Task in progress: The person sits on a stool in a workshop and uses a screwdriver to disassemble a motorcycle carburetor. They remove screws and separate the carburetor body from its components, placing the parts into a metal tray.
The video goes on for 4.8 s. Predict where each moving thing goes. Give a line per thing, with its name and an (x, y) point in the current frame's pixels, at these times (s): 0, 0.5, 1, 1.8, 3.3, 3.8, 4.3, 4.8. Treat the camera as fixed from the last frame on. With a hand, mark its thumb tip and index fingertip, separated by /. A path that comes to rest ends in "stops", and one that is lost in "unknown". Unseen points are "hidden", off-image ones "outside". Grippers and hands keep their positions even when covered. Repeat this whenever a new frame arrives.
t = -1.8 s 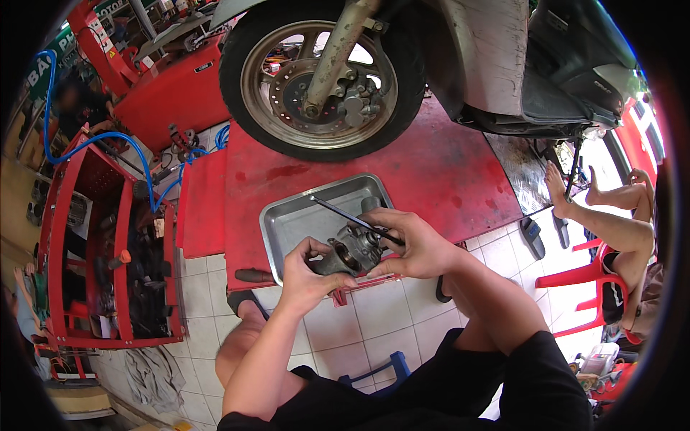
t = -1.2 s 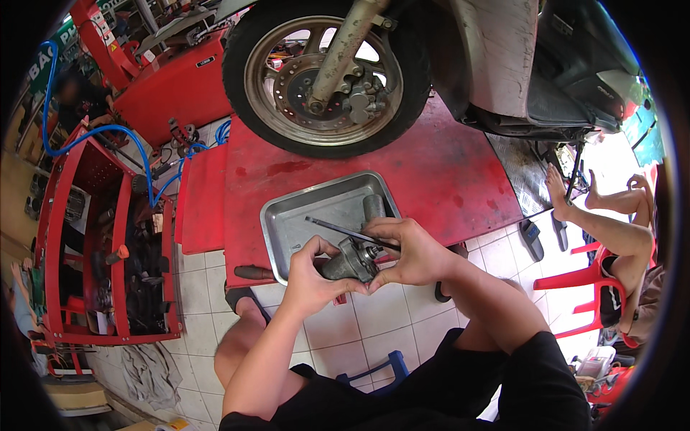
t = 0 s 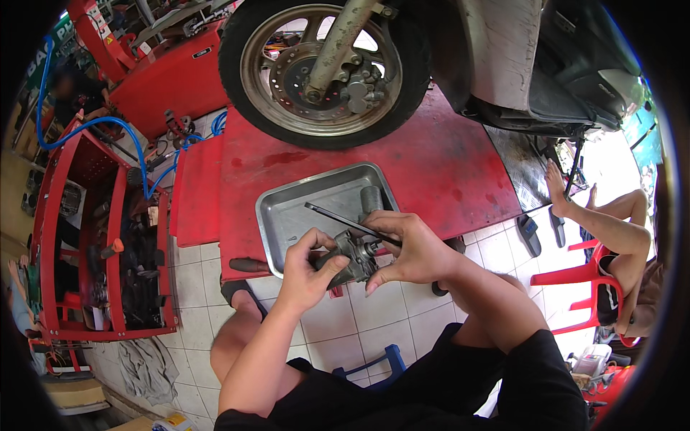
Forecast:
grey metal carburetor body: (345, 262) (344, 261) (342, 259) (341, 259) (337, 280) (229, 256) (228, 251) (282, 260)
long black screwdriver shaft: (354, 224) (353, 225) (359, 252) (381, 311) (343, 299) (291, 238) (298, 245) (354, 193)
left hand: (350, 258)/(331, 249) (350, 253)/(332, 252) (315, 228)/(346, 233) (311, 231)/(351, 239) (311, 228)/(345, 241) (189, 234)/(218, 236) (184, 229)/(215, 232) (243, 221)/(276, 234)
right hand: (370, 294)/(360, 236) (369, 295)/(358, 235) (366, 287)/(364, 245) (359, 268)/(362, 254) (348, 273)/(346, 253) (309, 250)/(312, 245) (314, 258)/(315, 245) (352, 235)/(358, 229)

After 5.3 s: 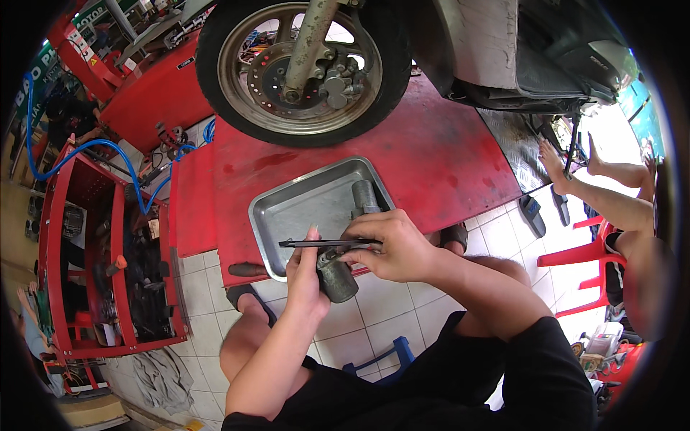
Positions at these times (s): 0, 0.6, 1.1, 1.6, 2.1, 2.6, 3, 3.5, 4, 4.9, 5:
long black screwdriver shaft: (330, 244) (323, 259) (323, 255) (324, 261) (319, 265) (327, 259) (330, 251) (328, 263) (327, 276) (343, 296) (337, 289)
left hand: (305, 230)/(324, 238) (317, 235)/(320, 241) (311, 237)/(328, 247) (311, 240)/(330, 248) (306, 240)/(330, 250) (315, 231)/(347, 248) (320, 225)/(348, 244) (317, 228)/(349, 248) (313, 232)/(344, 251) (308, 238)/(344, 249) (310, 237)/(345, 252)
right hand: (351, 258)/(348, 243) (353, 263)/(352, 250) (345, 268)/(347, 251) (347, 270)/(350, 253) (347, 272)/(351, 251) (352, 262)/(350, 247) (352, 261)/(353, 239) (353, 266)/(356, 244) (351, 268)/(351, 250) (356, 271)/(348, 259) (362, 270)/(348, 256)

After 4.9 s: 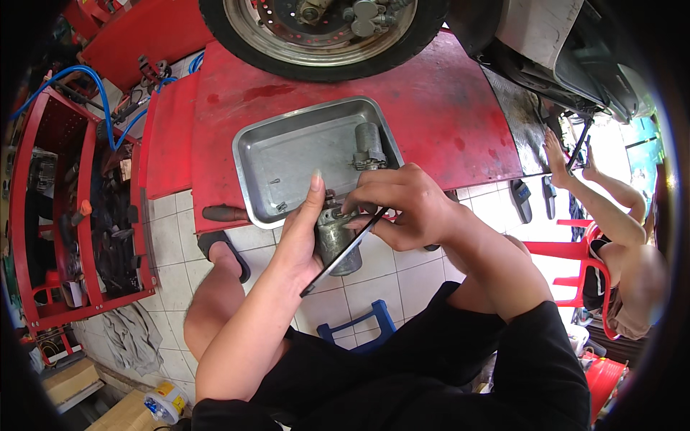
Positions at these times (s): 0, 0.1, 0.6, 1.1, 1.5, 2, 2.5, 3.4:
long black screwdriver shaft: (345, 251) (339, 242) (338, 242) (338, 250) (341, 257) (401, 112) (436, 157) (424, 159)
left hand: (306, 178)/(345, 196) (309, 176)/(346, 199) (314, 177)/(342, 196) (318, 182)/(343, 196) (314, 184)/(345, 195) (309, 176)/(331, 195) (303, 176)/(340, 194) (312, 182)/(343, 204)
right hand: (363, 223)/(357, 206) (369, 222)/(356, 203) (372, 221)/(361, 203) (368, 227)/(366, 205) (366, 229)/(368, 209) (396, 155)/(382, 152) (402, 184)/(386, 176) (374, 184)/(376, 148)

